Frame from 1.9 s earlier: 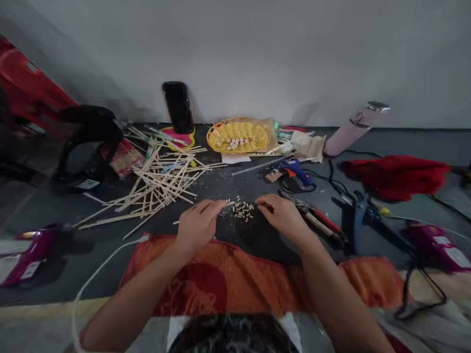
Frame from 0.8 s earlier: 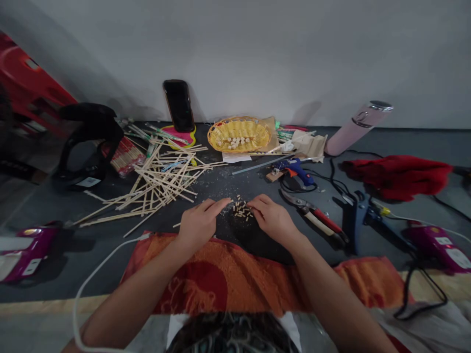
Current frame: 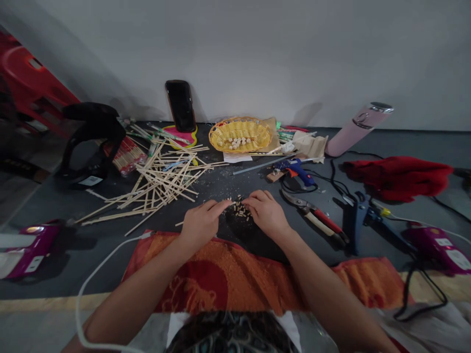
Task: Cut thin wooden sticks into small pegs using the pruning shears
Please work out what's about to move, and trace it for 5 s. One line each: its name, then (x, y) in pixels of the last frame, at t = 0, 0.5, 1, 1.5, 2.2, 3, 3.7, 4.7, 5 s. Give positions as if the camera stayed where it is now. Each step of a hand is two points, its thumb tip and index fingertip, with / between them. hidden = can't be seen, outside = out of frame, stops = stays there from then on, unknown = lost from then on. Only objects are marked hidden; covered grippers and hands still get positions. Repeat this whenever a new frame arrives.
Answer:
thin wooden stick: (205, 214) (206, 215) (211, 212) (213, 217) (217, 223) (216, 222) (218, 224) (205, 218) (205, 218)
left hand: (215, 212)/(230, 202) (219, 212)/(230, 203) (235, 205)/(238, 204) (234, 210)/(238, 209) (236, 215)/(239, 216) (235, 214)/(238, 213) (237, 217)/(240, 218) (229, 209)/(234, 207) (231, 210)/(235, 208)
right hand: (250, 204)/(243, 204) (250, 205)/(246, 208) (251, 208)/(248, 206) (246, 211)/(242, 208) (242, 213)/(243, 216) (243, 212)/(242, 210) (243, 212)/(247, 216) (253, 204)/(245, 203) (253, 208)/(247, 208)

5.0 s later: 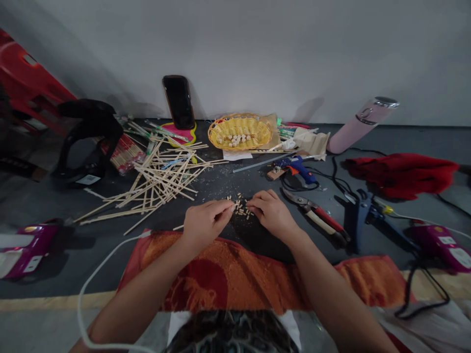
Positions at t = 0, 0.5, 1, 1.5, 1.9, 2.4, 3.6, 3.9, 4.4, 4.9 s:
thin wooden stick: (204, 217) (205, 218) (209, 220) (211, 220) stops
left hand: (231, 209)/(235, 206) (231, 209)/(236, 207) (232, 212)/(238, 209) (236, 214)/(239, 214) stops
right hand: (253, 206)/(247, 206) (251, 205)/(244, 206) (245, 211)/(242, 207) (247, 213)/(242, 204) (246, 213)/(240, 213) (244, 214)/(241, 210) (245, 212)/(242, 214) stops

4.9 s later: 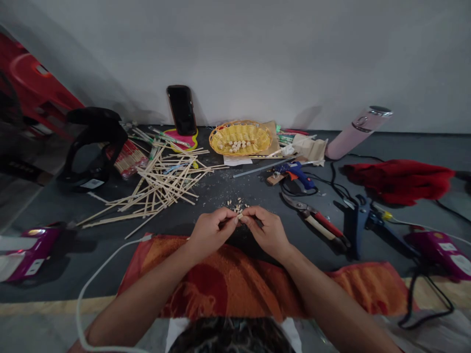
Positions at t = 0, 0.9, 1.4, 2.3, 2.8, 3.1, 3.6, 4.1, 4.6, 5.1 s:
red and white handled pruning shears: (314, 217) (314, 217) (314, 217) (314, 217) (314, 217) (314, 217) (312, 214) (273, 192) (266, 196) (283, 191)
thin wooden stick: (213, 227) (213, 227) (213, 226) (207, 220) (209, 221) (207, 219) (205, 219) (204, 210) (209, 210) (215, 217)
left hand: (236, 220)/(241, 221) (236, 219)/(241, 220) (235, 219)/(240, 221) (228, 216)/(232, 214) (229, 220)/(235, 218) (228, 218)/(233, 214) (227, 213)/(230, 210) (224, 197)/(226, 197) (230, 195)/(231, 199) (235, 205)/(236, 208)
right hand: (244, 218)/(241, 219) (244, 218)/(241, 219) (243, 218)/(240, 219) (252, 208)/(246, 209) (254, 205)/(250, 207) (274, 214)/(267, 211) (312, 224)/(314, 223) (265, 212)/(262, 204) (263, 211)/(262, 211) (278, 204)/(277, 199)

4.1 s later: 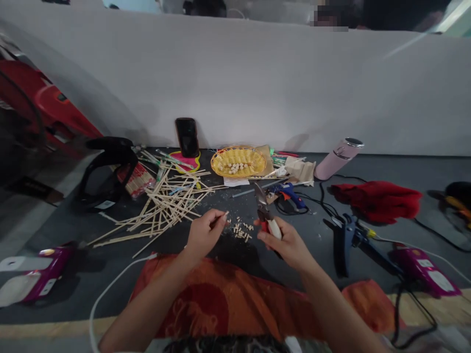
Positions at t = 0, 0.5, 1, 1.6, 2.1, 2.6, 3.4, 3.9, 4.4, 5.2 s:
red and white handled pruning shears: (266, 215) (261, 218) (275, 214) (263, 221) (276, 216) (270, 222) (265, 220) (266, 221) (274, 225) (274, 225)
thin wooden stick: (207, 230) (212, 231) (216, 237) (226, 245) (225, 243) (213, 233) (212, 234) (212, 235) (211, 235) (217, 242)
left hand: (224, 218)/(227, 217) (230, 217)/(231, 220) (234, 226)/(235, 228) (255, 260)/(248, 244) (250, 254)/(249, 238) (229, 222)/(231, 220) (231, 226)/(233, 226) (232, 226)/(233, 225) (232, 227)/(234, 225) (238, 233)/(242, 231)
right hand: (260, 232)/(258, 224) (259, 231)/(258, 231) (271, 225)/(270, 220) (258, 233)/(258, 215) (265, 230)/(270, 217) (272, 236)/(265, 231) (269, 231)/(264, 224) (266, 228)/(264, 223) (252, 227)/(250, 228) (249, 234)/(245, 234)

